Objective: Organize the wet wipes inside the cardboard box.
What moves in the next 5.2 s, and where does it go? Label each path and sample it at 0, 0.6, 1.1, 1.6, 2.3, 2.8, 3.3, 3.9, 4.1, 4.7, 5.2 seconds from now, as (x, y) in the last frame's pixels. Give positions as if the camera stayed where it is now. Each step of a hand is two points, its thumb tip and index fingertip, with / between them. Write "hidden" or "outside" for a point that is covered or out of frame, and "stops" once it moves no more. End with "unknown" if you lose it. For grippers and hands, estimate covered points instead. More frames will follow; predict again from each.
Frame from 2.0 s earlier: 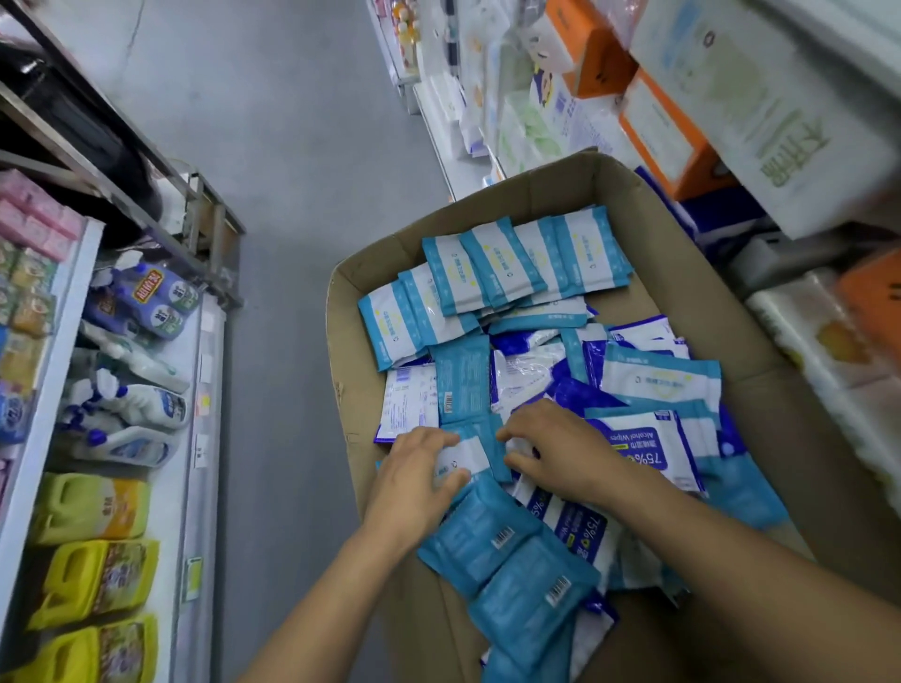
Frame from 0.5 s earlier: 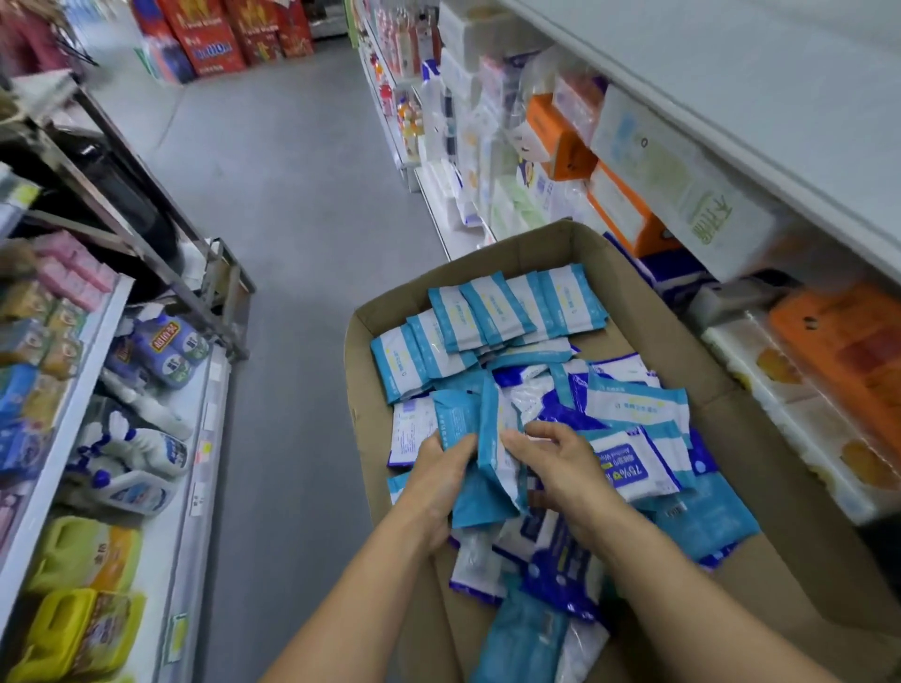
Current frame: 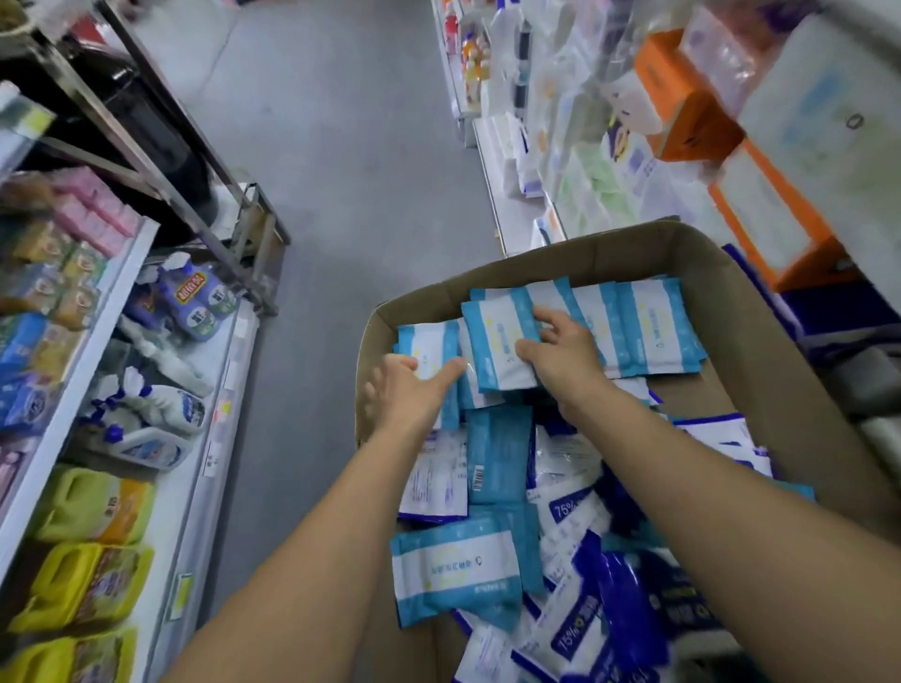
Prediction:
teal wet wipe pack: (429, 366) (468, 339) stops
teal wet wipe pack: (503, 339) (548, 320) stops
teal wet wipe pack: outside outside outside outside (461, 619) (375, 496) (465, 417) (530, 308) (596, 339) stops
teal wet wipe pack: (455, 568) (455, 568) (455, 568) (455, 568) (453, 549) (452, 536) (565, 392) (616, 299) stops
blue and white alcohol wipe pack: outside outside outside outside (615, 534) (584, 476) (584, 476) (584, 476) (584, 476) (582, 468) (576, 461)
teal wet wipe pack: (739, 502) (739, 502) (739, 502) (739, 502) (739, 502) (739, 502) (739, 502) (718, 490) (710, 486) (691, 476) (700, 487)
left hand: (455, 360)/(415, 361) (474, 509)/(473, 469) outside outside (444, 547)/(454, 567) (385, 469)/(382, 456) (465, 398)/(463, 383) (551, 305)/(532, 281) (598, 386)/(583, 329) (604, 466)/(543, 445) (582, 476)/(577, 470)
right hand: (521, 347)/(525, 314) (526, 443)/(516, 409) outside outside (629, 575)/(643, 521) (475, 543)/(473, 528) (598, 385)/(593, 395) (623, 349)/(618, 370) (624, 364)/(606, 344) (697, 452)/(690, 416) (715, 500)/(728, 468)

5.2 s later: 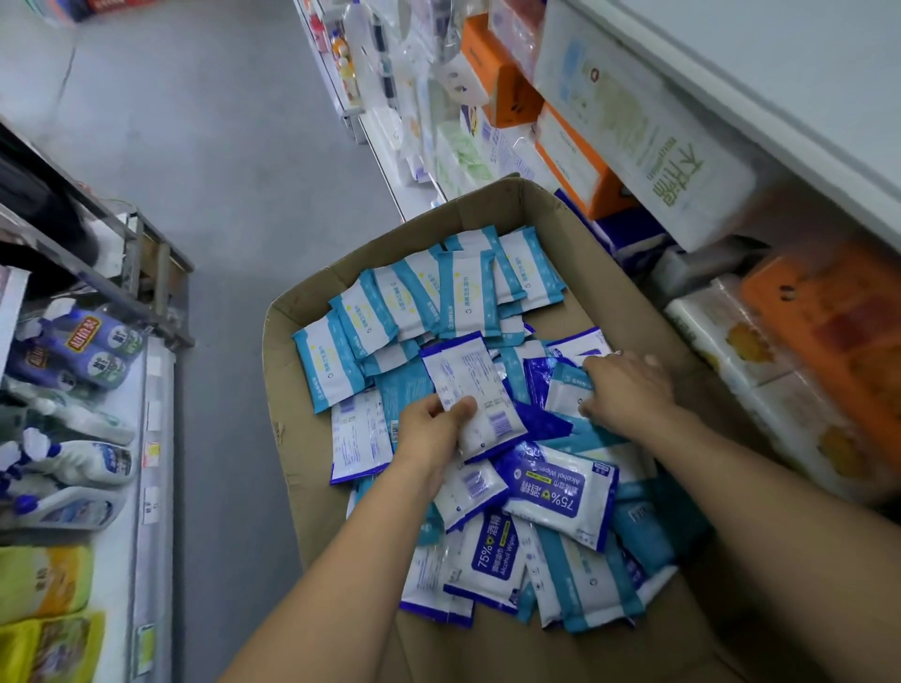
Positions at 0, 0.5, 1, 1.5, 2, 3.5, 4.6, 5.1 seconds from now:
blue and white alcohol wipe pack: (472, 394) (431, 484) (458, 637) (456, 668) (444, 659) stops
blue and white alcohol wipe pack: (555, 489) (555, 489) (546, 508) (506, 623) (523, 644) stops
teal wet wipe pack: (591, 575) (591, 575) (591, 575) (591, 575) (571, 576) (481, 373) (424, 285) (424, 285)
teal wet wipe pack: (541, 575) (541, 575) (541, 575) (541, 575) (531, 568) (392, 401) (364, 315) (364, 315)
blue and white alcohol wipe pack: (469, 489) (469, 489) (469, 489) (469, 489) (469, 489) (469, 489) (469, 489) (444, 465)
teal wet wipe pack: (574, 391) (538, 398) stops
left hand: (473, 403)/(471, 400) (419, 509)/(423, 496) (439, 671)/(446, 642) outside/(405, 631) (533, 582)/(526, 556) (354, 383)/(355, 384) (363, 389)/(363, 365) (438, 453)/(401, 416)
right hand: (582, 396)/(589, 370) (539, 441)/(547, 404) (549, 530)/(574, 557) (528, 650)/(541, 637) (569, 581)/(610, 552) (484, 355)/(488, 354) (425, 357)/(418, 343) (502, 402)/(494, 379)

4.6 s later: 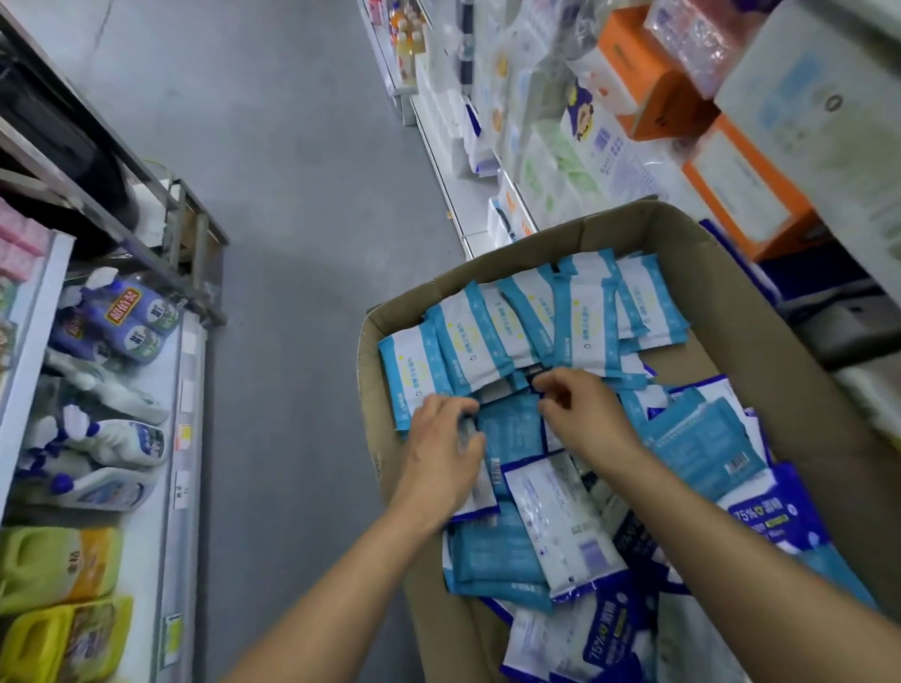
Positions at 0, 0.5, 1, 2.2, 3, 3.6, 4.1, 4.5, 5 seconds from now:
blue and white alcohol wipe pack: (566, 521) (567, 525) (591, 493) outside outside outside outside hidden hidden
blue and white alcohol wipe pack: (476, 490) (476, 490) (461, 455) (522, 659) outside outside stops
blue and white alcohol wipe pack: hidden hidden hidden (724, 599) (724, 599) outside outside outside outside
blue and white alcohol wipe pack: (602, 634) (602, 634) (602, 634) (602, 634) (602, 634) (640, 615) outside outside outside
left hand: (479, 428)/(477, 399) (553, 506)/(505, 455) (507, 468)/(494, 464) outside outside (639, 641)/(632, 654) outside outside (774, 568)/(780, 538)
right hand: (545, 397)/(534, 378) (635, 459)/(623, 430) (595, 513)/(599, 512) (666, 644)/(668, 648) outside (717, 677)/(714, 652) outside outside (809, 654)/(814, 655)

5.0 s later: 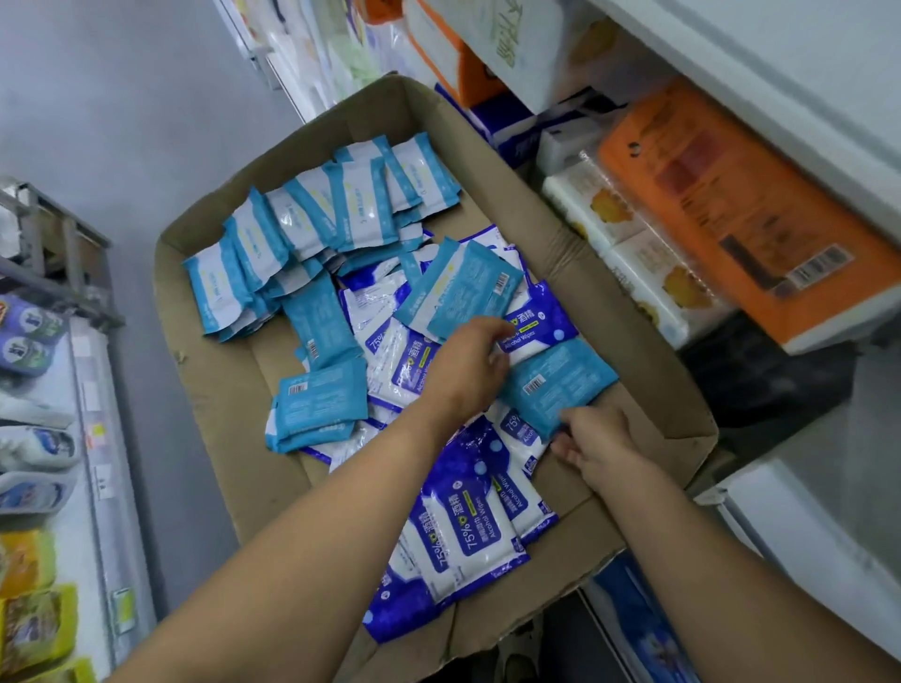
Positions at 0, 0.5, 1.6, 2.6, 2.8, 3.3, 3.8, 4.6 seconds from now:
blue and white alcohol wipe pack: (532, 321) (535, 296) (529, 423) (537, 464) stops
teal wet wipe pack: (558, 384) (560, 339) (521, 326) (520, 321) (521, 309) (482, 339) (462, 260) (412, 165)
teal wet wipe pack: (474, 292) (474, 292) (474, 292) (469, 257) (471, 262) (414, 258) (365, 260) (316, 185)
left hand: (502, 350)/(512, 330) (529, 322)/(514, 293) (479, 441)/(486, 417) (450, 301)/(449, 272) (454, 303)/(447, 273) (402, 287)/(405, 277) (364, 272)/(365, 270) (357, 240)/(335, 241)
right hand: (559, 417)/(557, 414) (556, 334)/(571, 346) (541, 394)/(546, 388) (512, 326)/(526, 340) (509, 312)/(523, 313) (489, 366)/(513, 342) (475, 273)/(475, 279) (439, 206)/(437, 184)

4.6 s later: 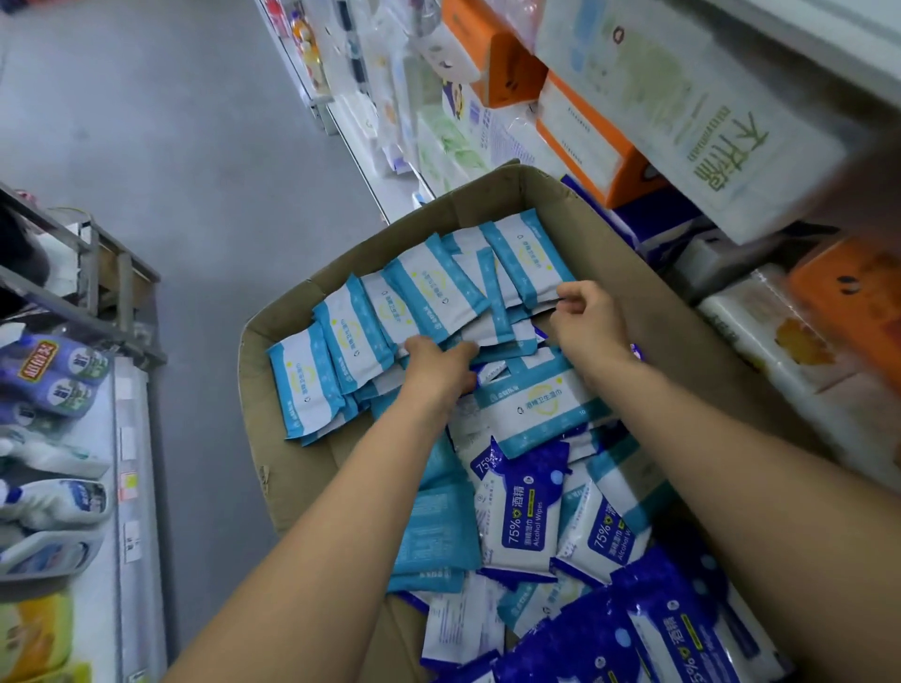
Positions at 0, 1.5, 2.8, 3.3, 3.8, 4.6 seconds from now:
teal wet wipe pack: (542, 401) (463, 387) (393, 299) stops
teal wet wipe pack: (439, 528) (348, 428) (298, 366) stops
teal wet wipe pack: (427, 579) (427, 579) (437, 565) (409, 512) (335, 366) (347, 349)
teal wet wipe pack: (416, 435) (416, 435) (392, 450) (500, 439) (468, 299) (436, 272)
blue and white alcohol wipe pack: (522, 511) (522, 511) (522, 511) (522, 511) (522, 511) (516, 529)
left hand: (472, 348)/(443, 344) (322, 408)/(319, 401) (428, 600)/(402, 526) (402, 494)/(429, 524) (314, 378)/(325, 371) (459, 583)/(419, 520)
right hand: (565, 312)/(559, 284) (475, 389)/(473, 391) (421, 447)/(412, 438) (535, 414)/(536, 429) (487, 332)/(488, 327) (525, 524)/(494, 442)

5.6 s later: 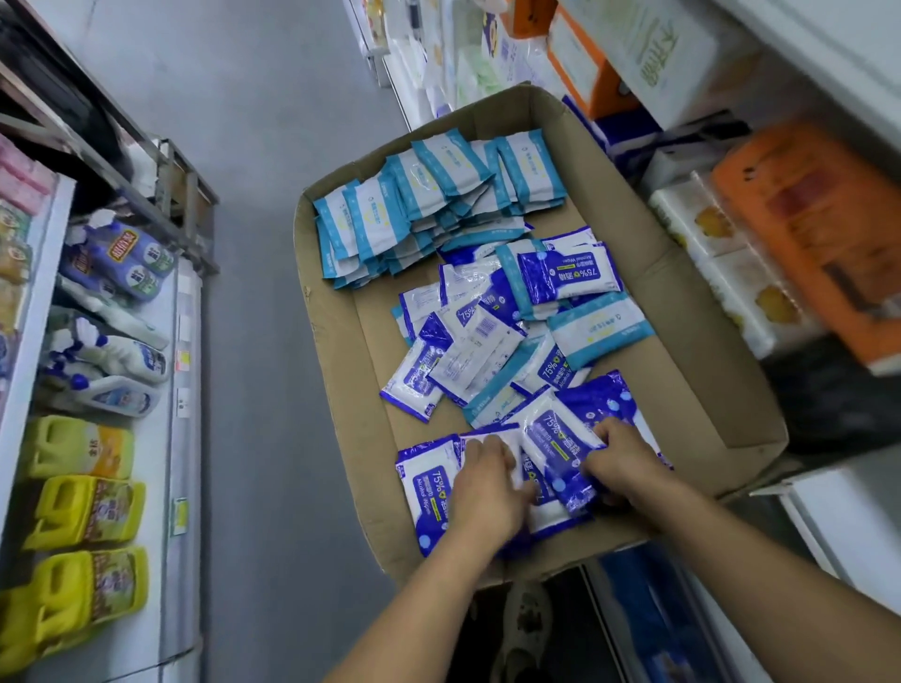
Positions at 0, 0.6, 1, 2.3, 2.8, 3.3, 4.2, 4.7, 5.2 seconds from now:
blue and white alcohol wipe pack: (560, 448) (574, 468) (574, 468) (574, 468) (574, 468) (574, 468) hidden hidden hidden
blue and white alcohol wipe pack: (493, 458) (492, 497) stops
teal wet wipe pack: (598, 328) (598, 328) (580, 336) (552, 178) (539, 156) stops
teal wet wipe pack: (504, 384) (504, 384) (499, 387) (484, 177) (448, 163) stops
blue and white alcohol wipe pack: (569, 272) (569, 272) (569, 272) (569, 272) (569, 272) (580, 283) (657, 414) (653, 424) (653, 424)
blue and white alcohol wipe pack: (483, 300) (483, 300) (483, 300) (483, 300) (483, 300) (499, 306) (593, 433) (612, 450) (612, 450)
blue and white alcohol wipe pack: (552, 368) (552, 368) (552, 368) (552, 368) (552, 368) (552, 368) (552, 368) (553, 368) (558, 342)
blue and white alcohol wipe pack: (476, 352) (476, 352) (476, 352) (476, 352) (476, 352) (476, 352) (476, 352) (478, 380) (485, 378)
left hand: (529, 477)/(511, 468) (502, 425)/(487, 393) (478, 367)/(455, 337) (472, 181)/(473, 183) (493, 235)/(481, 216) (503, 310)/(486, 285) (579, 400)/(573, 396) (476, 384)/(440, 354) (464, 372)/(462, 375)
right hand: (586, 462)/(591, 447) (588, 383)/(601, 361) (603, 358)/(595, 292) (554, 185)/(556, 184) (562, 253)/(568, 213) (585, 288)/(598, 274) (665, 417)/(668, 385) (569, 361)/(596, 329) (571, 331)/(584, 327)

